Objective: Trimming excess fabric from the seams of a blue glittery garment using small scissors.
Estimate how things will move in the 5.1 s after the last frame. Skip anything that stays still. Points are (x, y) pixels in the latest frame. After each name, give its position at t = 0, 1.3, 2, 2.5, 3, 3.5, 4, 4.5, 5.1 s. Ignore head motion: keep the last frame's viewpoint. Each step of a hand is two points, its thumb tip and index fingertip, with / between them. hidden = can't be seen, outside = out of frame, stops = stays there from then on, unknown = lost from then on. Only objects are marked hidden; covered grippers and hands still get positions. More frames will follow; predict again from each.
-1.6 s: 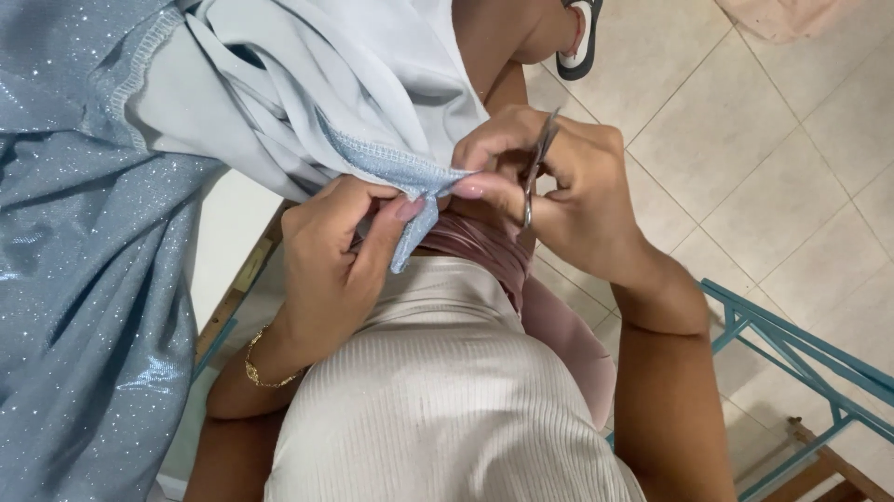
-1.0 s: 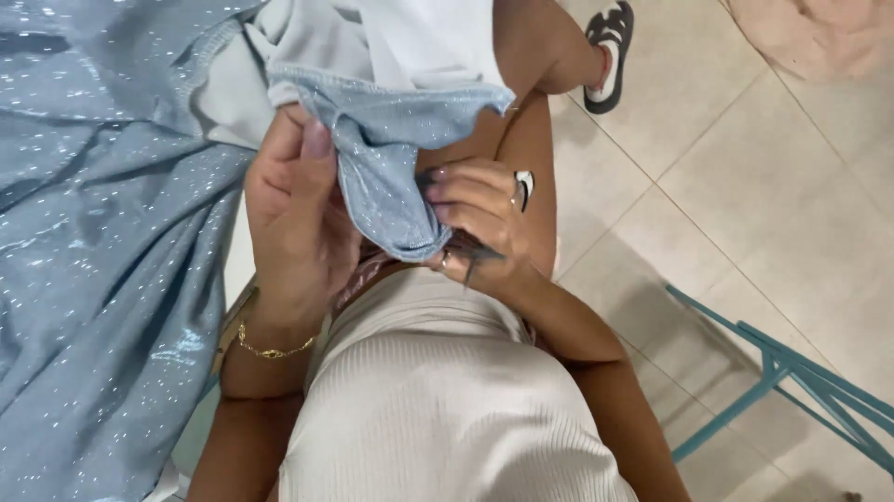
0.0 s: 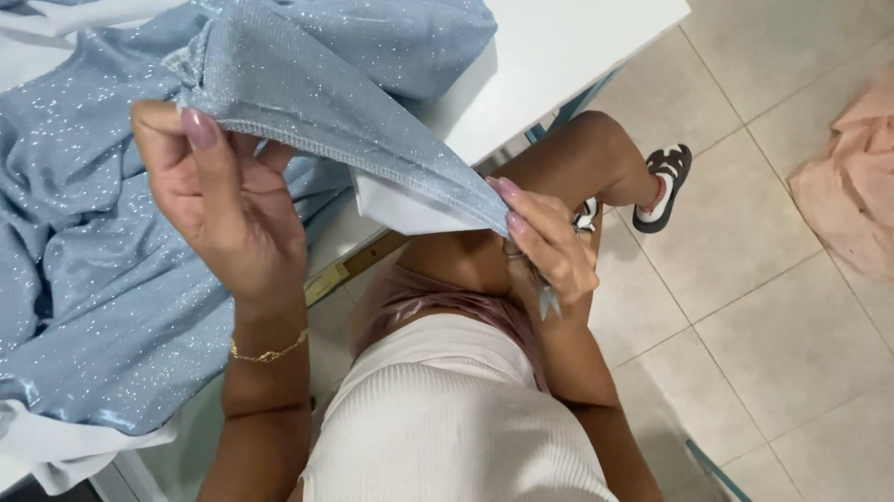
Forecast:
blue glittery garment with pale lining: (126, 209) (291, 50) (270, 34) (241, 51) (259, 168) (278, 181) (285, 180) (288, 171) (291, 168)
small metal scissors: (534, 273) (555, 179) (497, 165) (440, 203) (457, 263) (467, 152) (460, 161) (539, 94) (550, 84)
left hand: (200, 118)/(204, 155) (476, 144)/(504, 80) (435, 80)/(431, 79) (452, 67)/(401, 79) (453, 68)/(431, 87) (450, 72)/(466, 69) (450, 67)/(468, 65) (453, 73)/(439, 95) (452, 70)/(474, 84)
right hand: (509, 256)/(508, 219) (518, 153)/(533, 153) (407, 168)/(396, 158) (358, 204)/(354, 209) (442, 252)/(418, 203) (419, 136)/(426, 134) (418, 158)/(419, 155) (500, 65)/(513, 72) (494, 72)/(516, 80)

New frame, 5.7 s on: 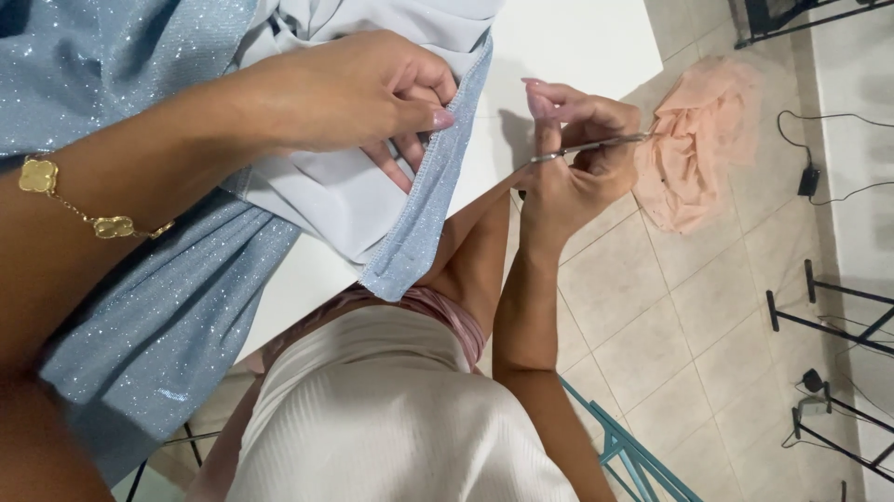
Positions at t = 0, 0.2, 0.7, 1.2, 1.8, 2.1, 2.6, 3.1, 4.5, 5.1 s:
blue glittery garment with pale lining: (223, 216) (225, 217) (225, 216) (224, 213) (227, 210) (231, 215) (221, 206) (261, 115) (228, 108) (236, 112)
small metal scissors: (587, 146) (528, 169) (548, 164) (537, 175) (536, 132) (604, 137) (605, 234) (598, 263) (530, 182) (599, 213)
left hand: (455, 117)/(456, 137) (451, 114)/(457, 126) (454, 114)/(459, 122) (454, 115)/(458, 118) (454, 116)/(460, 122) (449, 116)/(454, 119) (444, 119)/(455, 100) (488, 144)/(531, 137) (407, 209)/(490, 196) (405, 207)/(429, 216)
right hand: (531, 104)/(552, 116) (457, 150)/(490, 144) (474, 156)/(509, 144) (462, 158)/(498, 154) (476, 108)/(514, 119) (573, 91)/(586, 99) (552, 203)/(565, 211) (569, 215)/(582, 217) (471, 178)/(484, 152) (543, 180)/(568, 181)

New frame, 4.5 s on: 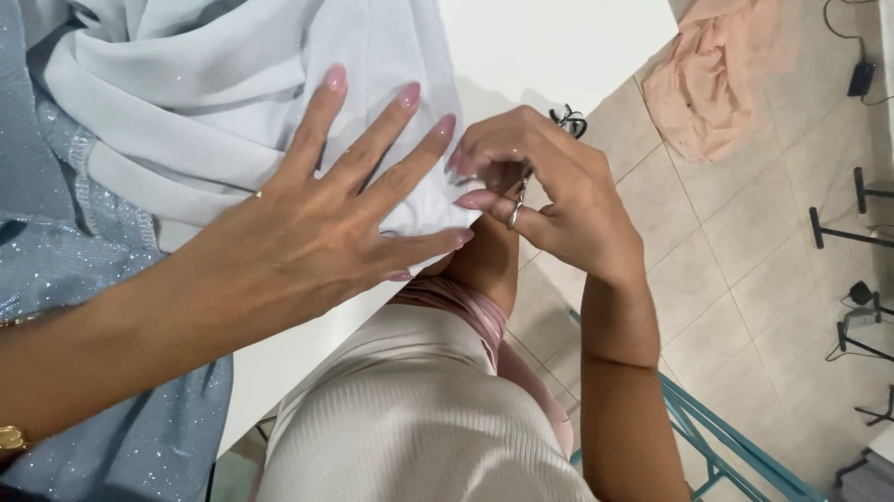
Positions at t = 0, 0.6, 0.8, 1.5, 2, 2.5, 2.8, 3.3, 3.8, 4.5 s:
blue glittery garment with pale lining: (154, 181) (163, 186) (173, 198) (169, 204) (174, 197) (176, 205) stops
small metal scissors: (521, 192) (606, 221) (500, 285) (497, 276) (524, 266) (495, 293) (504, 283) (502, 261) (498, 261) (505, 230)
left hand: (387, 239)/(475, 221) (381, 249)/(410, 252) (414, 245)/(452, 196) (394, 269)/(444, 187) (385, 265)/(427, 246) (396, 319)/(456, 239) (393, 309)/(445, 236) (366, 263)/(420, 258) (374, 277)/(425, 250) (376, 257)/(435, 246)
right hand: (454, 196)/(463, 166) (536, 187)/(566, 185) (438, 257)/(474, 266) (429, 279)/(473, 252) (469, 241)/(480, 246) (460, 247)/(466, 255) (477, 241)/(470, 247) (444, 237)/(463, 243) (449, 230)/(469, 244) (457, 215)/(485, 203)

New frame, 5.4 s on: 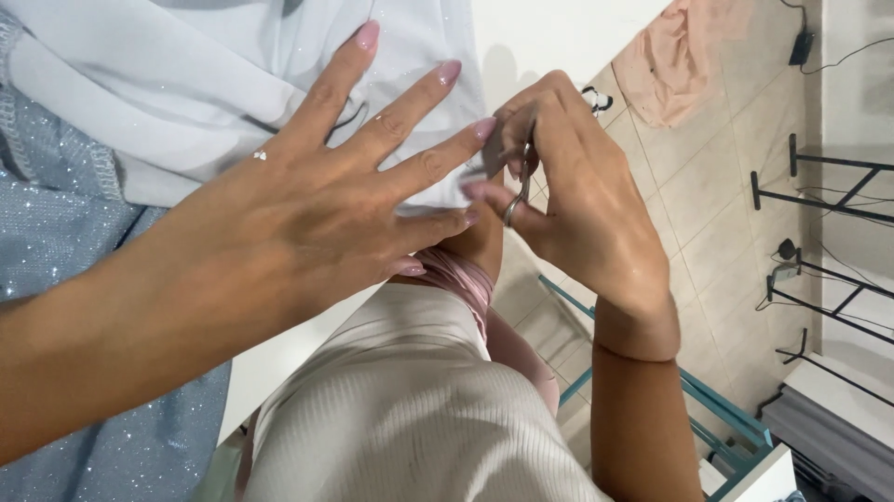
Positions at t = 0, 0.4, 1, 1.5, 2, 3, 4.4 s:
blue glittery garment with pale lining: (147, 167) (139, 164) (137, 149) (130, 146) (145, 151) (122, 132) (103, 122)
small metal scissors: (524, 174) (565, 146) (527, 123) (547, 118) (514, 89) outside outside
left hand: (382, 216)/(420, 221) (411, 251)/(464, 207) (405, 232)/(455, 201) (388, 226)/(468, 194) (423, 320)/(492, 229) (431, 262)/(481, 148) (416, 234)/(444, 177)
right hand: (459, 182)/(511, 161) (484, 151)/(546, 135) (455, 156)/(505, 115) (474, 140)/(529, 116) (449, 127)/(521, 104) (441, 53)/(525, 19) outside

